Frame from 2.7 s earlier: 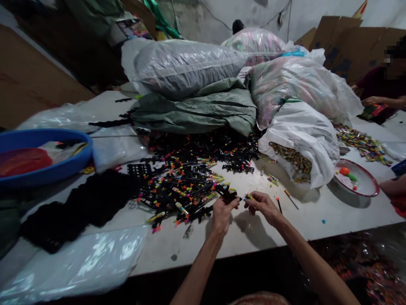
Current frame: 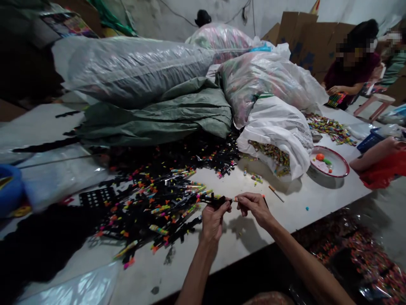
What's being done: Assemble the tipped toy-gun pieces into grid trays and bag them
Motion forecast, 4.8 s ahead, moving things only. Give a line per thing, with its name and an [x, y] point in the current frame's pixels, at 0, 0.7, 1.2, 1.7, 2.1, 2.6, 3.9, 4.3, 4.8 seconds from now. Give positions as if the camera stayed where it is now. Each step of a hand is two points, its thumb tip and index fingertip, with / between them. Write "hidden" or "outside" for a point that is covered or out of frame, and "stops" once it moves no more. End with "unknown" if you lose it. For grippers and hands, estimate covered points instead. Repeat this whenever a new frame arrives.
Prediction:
black toy gun: hidden hidden hidden hidden [234, 188] [235, 201] [218, 195] [219, 208] [217, 207]
left hand: [230, 203]/[227, 199] [184, 197]/[167, 194] [231, 169]/[234, 164] unknown
right hand: [240, 198]/[234, 201] [247, 183]/[246, 180] [249, 179]/[251, 173] [253, 176]/[250, 172] [249, 189]/[247, 190] [247, 202]/[244, 203] [237, 192]/[237, 192] [228, 211]/[230, 210] [232, 219]/[230, 215]

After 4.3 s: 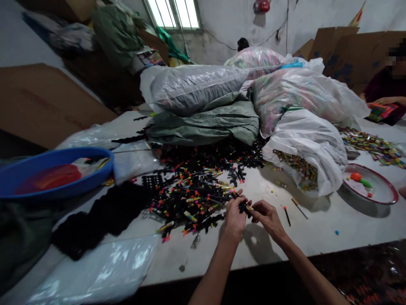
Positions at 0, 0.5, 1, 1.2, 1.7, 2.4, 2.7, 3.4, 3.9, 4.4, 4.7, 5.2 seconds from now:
black toy gun: hidden hidden hidden [236, 174] [239, 170] [244, 196] [243, 198] [243, 198] [235, 199] [231, 194] [234, 195] hidden
left hand: [243, 196]/[239, 192] [242, 194]/[236, 194] [239, 193]/[232, 194] [222, 184]/[212, 181] [237, 167]/[236, 164] [244, 183]/[243, 184] [245, 186]/[239, 187] [244, 185]/[238, 187] [238, 186]/[231, 190] [232, 181]/[227, 186] [234, 180]/[231, 185] [226, 171]/[219, 163]
right hand: [251, 210]/[252, 210] [254, 218]/[252, 215] [248, 218]/[244, 215] [253, 201]/[252, 193] [279, 183]/[277, 183] [257, 208]/[260, 206] [256, 212]/[256, 208] [257, 210]/[254, 206] [248, 208]/[244, 206] [240, 204]/[234, 197] [239, 206]/[234, 203] [268, 171]/[265, 170]

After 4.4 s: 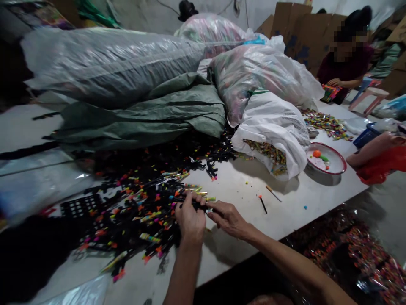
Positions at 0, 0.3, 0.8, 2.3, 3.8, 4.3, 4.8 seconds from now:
black toy gun: [210, 169] [210, 169] [210, 169] [225, 207] hidden hidden hidden
black toy gun: hidden hidden hidden hidden [200, 166] [207, 163] [218, 184]
left hand: [195, 189]/[190, 197] [196, 188]/[195, 194] [187, 178]/[174, 169] [232, 208]/[235, 209] [197, 167]/[201, 168] [207, 170]/[211, 168] [223, 189]/[225, 187]
right hand: [209, 214]/[200, 207] [207, 218]/[202, 214] [240, 166]/[237, 165] [235, 198]/[234, 195] unknown

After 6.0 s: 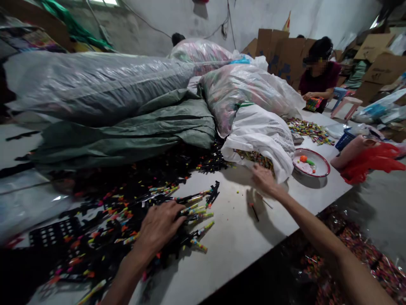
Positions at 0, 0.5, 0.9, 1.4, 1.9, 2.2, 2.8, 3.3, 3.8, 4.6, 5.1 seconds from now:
black plastic grid tray: [56, 236] [56, 236] [56, 236] [56, 236] [56, 236] [56, 236] [56, 236] [56, 236] [56, 236] [56, 236] [61, 256]
black toy gun: [213, 194] [215, 185] [221, 185] [227, 214] [227, 220] [228, 223] [230, 244] [225, 258] hidden hidden hidden
left hand: [187, 214]/[188, 212] [216, 190]/[214, 188] [224, 186]/[225, 185] [231, 214]/[231, 216] [231, 220]/[230, 224] [232, 223]/[230, 228] [235, 245]/[231, 250] [227, 262]/[225, 262] [207, 267]/[214, 268] [193, 236]/[190, 220] [58, 251]/[44, 252]
right hand: [251, 181]/[249, 177] [255, 169]/[250, 169] [241, 191]/[240, 186] [235, 211]/[232, 208] [235, 219]/[234, 215] [236, 222]/[235, 219] [238, 242]/[238, 245] [231, 256]/[234, 257] [218, 272]/[225, 267] [205, 219]/[206, 218] [194, 257]/[195, 259]

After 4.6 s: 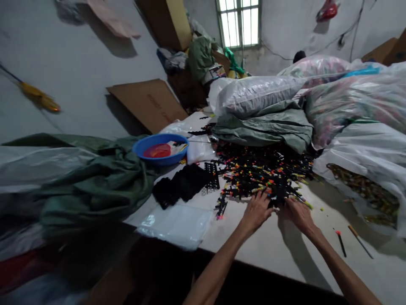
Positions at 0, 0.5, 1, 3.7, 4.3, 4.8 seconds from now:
black plastic grid tray: [211, 175] [213, 176] [212, 192] [265, 233] stops
bunch of black toy guns: hidden [253, 213] [237, 196] [238, 225] [239, 215] [241, 215]
black toy gun with foil tip: hidden hidden hidden [296, 195] [295, 197] [278, 209]
left hand: [274, 212]/[274, 199] [213, 173]/[209, 170] [205, 185]/[195, 177] unknown
right hand: [286, 206]/[285, 206] [271, 228]/[270, 230] [241, 203]/[239, 201] [245, 230]/[240, 226] [303, 209]/[303, 209] [276, 220]/[276, 220]

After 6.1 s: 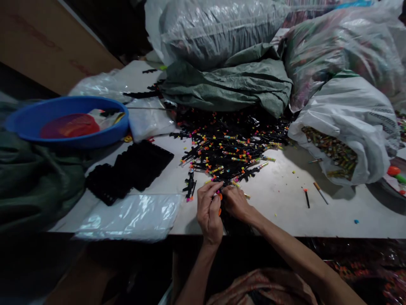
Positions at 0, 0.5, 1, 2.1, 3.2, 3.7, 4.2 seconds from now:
black toy gun with foil tip: hidden [233, 185] [247, 189] hidden hidden hidden hidden
left hand: [215, 197]/[220, 185] [222, 201]/[228, 188] [222, 200]/[228, 187] [229, 204]/[233, 186] [228, 198]/[232, 186] [228, 200]/[232, 190] [228, 201]/[232, 191]
right hand: [227, 199]/[224, 197] [248, 197]/[246, 193] [237, 200]/[235, 198] [266, 169]/[260, 169] [270, 150]/[265, 148] [268, 152]/[265, 147] [272, 154]/[269, 150]

